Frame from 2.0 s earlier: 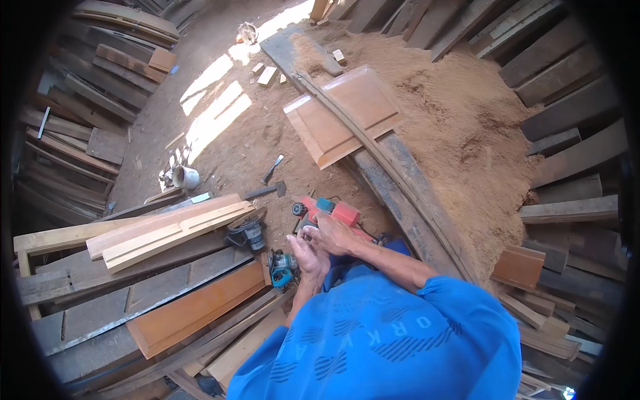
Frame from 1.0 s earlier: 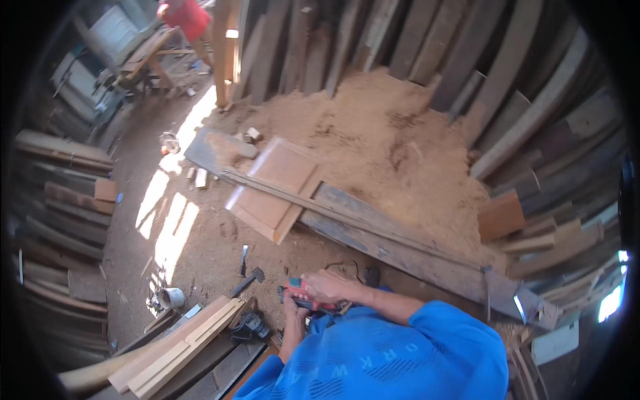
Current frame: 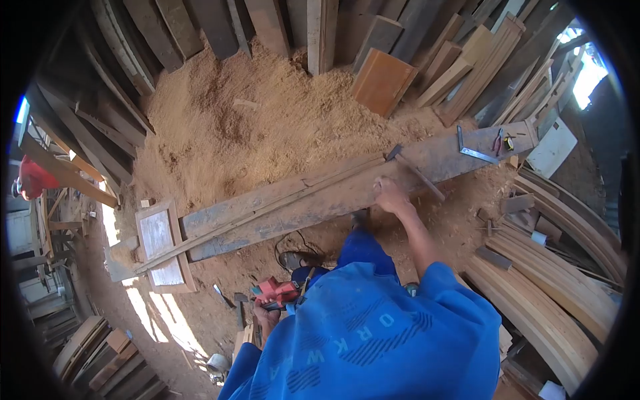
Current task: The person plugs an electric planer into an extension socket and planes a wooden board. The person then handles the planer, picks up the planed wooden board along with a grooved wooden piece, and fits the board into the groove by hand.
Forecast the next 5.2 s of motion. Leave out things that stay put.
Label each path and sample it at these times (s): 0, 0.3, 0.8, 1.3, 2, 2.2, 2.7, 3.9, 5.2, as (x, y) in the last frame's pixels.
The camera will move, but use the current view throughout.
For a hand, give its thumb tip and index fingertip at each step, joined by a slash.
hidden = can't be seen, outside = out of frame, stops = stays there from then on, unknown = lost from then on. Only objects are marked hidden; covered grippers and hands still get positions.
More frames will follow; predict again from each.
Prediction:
red electric planer: (275, 294) (296, 284) (302, 262) (296, 262) (372, 246) (394, 247) (408, 243) (403, 265) (406, 292)
left hand: (256, 298)/(258, 300) (284, 293)/(283, 295) (284, 269)/(287, 271) (289, 248)/(295, 251) (363, 242)/(368, 246) (384, 244)/(387, 249) (396, 237)/(400, 240) (400, 268)/(397, 264) (409, 319)/(411, 317)
right hand: (376, 186)/(377, 187) (388, 158)/(388, 158) (419, 193)/(419, 196) (418, 227)/(415, 229) (467, 262)/(465, 263) (480, 256)/(477, 258) (474, 246)/(472, 246) (456, 243)/(456, 241) (453, 260)/(444, 257)

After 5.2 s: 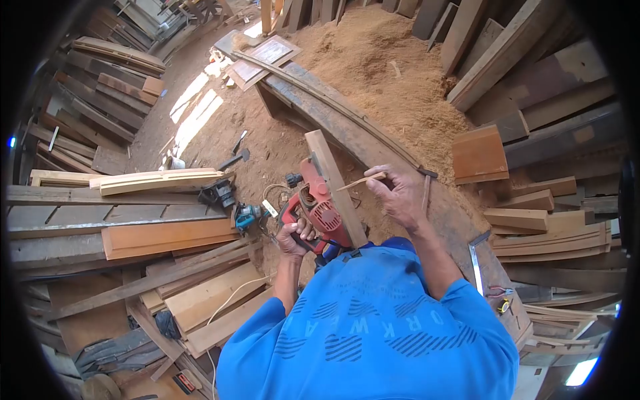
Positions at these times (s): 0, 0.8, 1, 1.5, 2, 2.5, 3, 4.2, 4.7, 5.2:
red electric planer: (318, 208) (348, 206) (346, 203) (347, 202) (348, 205) (349, 204) (354, 204) (263, 164) (270, 150) (268, 115)
thin wooden stick: (360, 181) (376, 178) (365, 172) (355, 170) (350, 179) (408, 162) (448, 216) hidden hidden hidden
left hand: (292, 225)/(295, 231) (320, 218)/(320, 226) (318, 215)/(318, 223) (320, 213)/(319, 221) (322, 213)/(321, 221) (323, 215)/(322, 223) (338, 217)/(338, 213) (267, 161)/(263, 158) (255, 139)/(262, 136) (234, 105)/(229, 107)
right hand: (368, 183)/(366, 177) (387, 166)/(384, 168) (372, 169)/(369, 169) (354, 168)/(351, 171) (350, 180)/(347, 180) (412, 152)/(405, 157) (446, 214)/(451, 214) (276, 163)/(281, 161) (267, 160)/(270, 163) (258, 119)/(263, 116)

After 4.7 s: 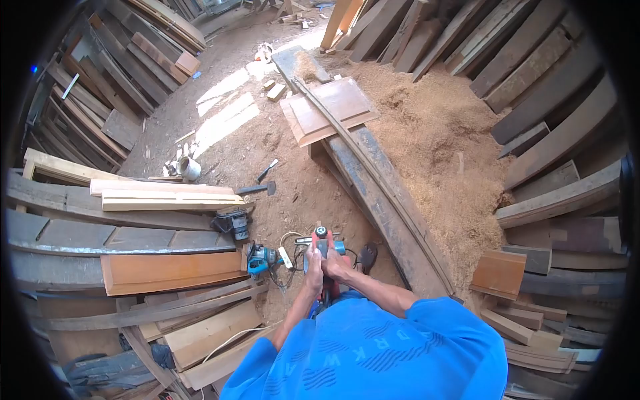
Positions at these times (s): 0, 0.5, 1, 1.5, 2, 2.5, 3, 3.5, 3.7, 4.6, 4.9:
red electric planer: (323, 252) (331, 208) (308, 174) (284, 160) (284, 133) (292, 134) (277, 99) (284, 118) (278, 104) (280, 108) (275, 97)
left hand: (316, 249)/(320, 238) (299, 197)/(289, 189) (303, 144)/(296, 125) (263, 176)/(257, 176) (282, 150)/(275, 149) (289, 150)/(283, 149) (271, 109)/(271, 108) (280, 131)/(277, 130) (272, 115)/(271, 113) (274, 118)/(272, 117) (270, 108)/(269, 106)
right hand: (315, 255)/(316, 254) (319, 212)/(322, 202) (307, 187)/(312, 184) (274, 161)/(287, 166) (277, 133)/(282, 140) (287, 132)/(293, 141) (268, 96)/(278, 106) (276, 116)/(286, 127) (268, 102)/(279, 111) (272, 110)/(281, 116) (267, 95)/(277, 105)

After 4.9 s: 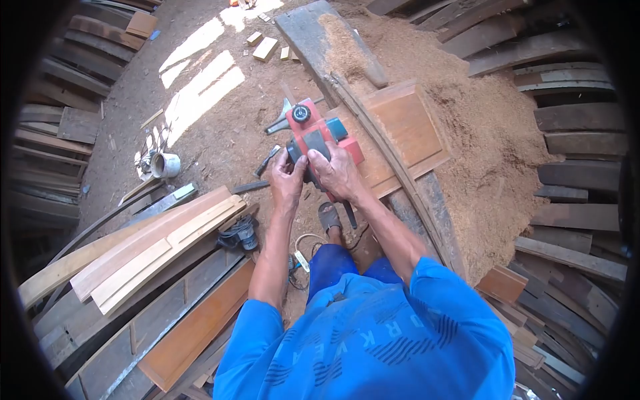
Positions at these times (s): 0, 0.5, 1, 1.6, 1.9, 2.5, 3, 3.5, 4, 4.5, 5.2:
red electric planer: (315, 138) (331, 173) (292, 178) (294, 212) (331, 207) (349, 212) (312, 136) (341, 196) (303, 125) (305, 240) (331, 260)
left hand: (305, 157)/(298, 145) (322, 191)/(312, 178) (261, 197)/(257, 191) (287, 235)/(277, 227) (331, 233)/(305, 216) (347, 233)/(322, 215) (309, 158)/(299, 146) (340, 221)/(319, 202) (293, 147)/(276, 137) (260, 249)/(262, 244) (302, 260)/(287, 251)
right hand: (309, 156)/(321, 157) (330, 193)/(335, 191) (289, 202)/(299, 193) (293, 232)/(301, 225) (330, 237)/(337, 232) (351, 240)/(356, 231) (305, 152)/(317, 151) (342, 222)/(345, 217) (297, 141)/(306, 145) (307, 257)/(310, 248) (332, 275)/(337, 268)

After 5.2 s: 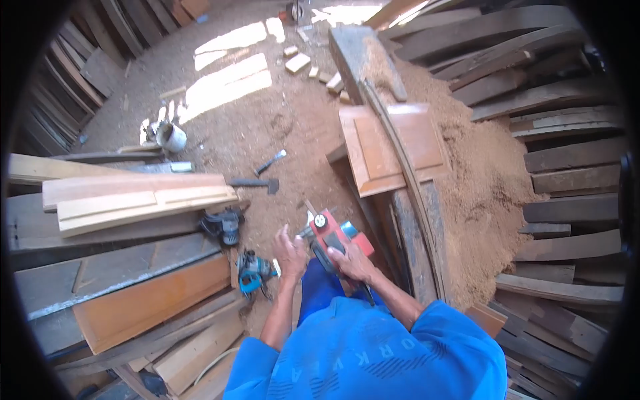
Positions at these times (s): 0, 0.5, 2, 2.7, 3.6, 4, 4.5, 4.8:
red electric planer: (332, 238) (360, 251) (368, 193) (351, 135) (319, 185) (343, 194) (365, 199) (359, 174)
left hand: (299, 237)/(285, 224) (372, 193)/(366, 164) (359, 223)/(336, 202) (343, 157)/(324, 145) (313, 208)/(297, 199) (336, 217)/(317, 204) (355, 221)/(335, 206) (350, 194)/(333, 180)
right hand: (331, 251)/(335, 250) (353, 263)/(355, 255) (374, 211)/(371, 216) (350, 142)/(353, 153) (323, 194)/(325, 201) (351, 209)/(348, 208) (374, 215)/(369, 216) (363, 186)/(363, 191)

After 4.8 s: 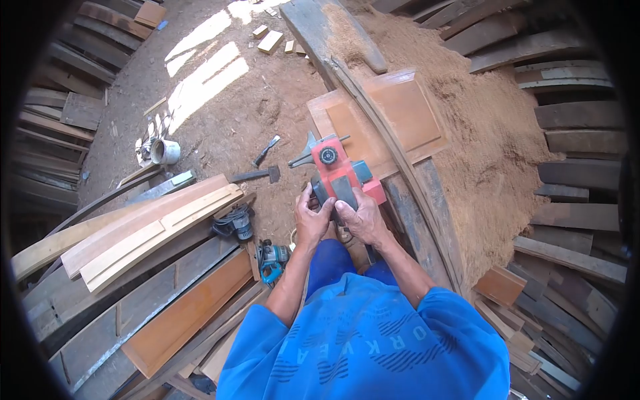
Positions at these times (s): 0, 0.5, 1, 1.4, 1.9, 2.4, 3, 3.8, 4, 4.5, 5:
red electric planer: (338, 178) (305, 106) (275, 187) (281, 203) (297, 200) (327, 216) (351, 206) (316, 130) (301, 100) (282, 178) (322, 217)
left hand: (334, 198)/(315, 183) (300, 127)/(290, 117) (275, 209)/(269, 204) (281, 224)/(276, 219) (298, 224)/(287, 216) (330, 243)/(306, 229) (350, 232)/(329, 213) (313, 157)/(299, 144) (298, 126)/(288, 116) (281, 200)/(270, 193) (316, 238)/(306, 228)
right hand: (338, 202)/(343, 198) (295, 118)/(307, 123) (267, 203)/(277, 196) (272, 217)/(285, 216) (289, 215)/(301, 214) (329, 245)/(335, 239) (352, 235)/(355, 228) (310, 145)/(321, 153) (293, 108)/(304, 118) (275, 192)/(287, 189) (317, 235)/(325, 231)

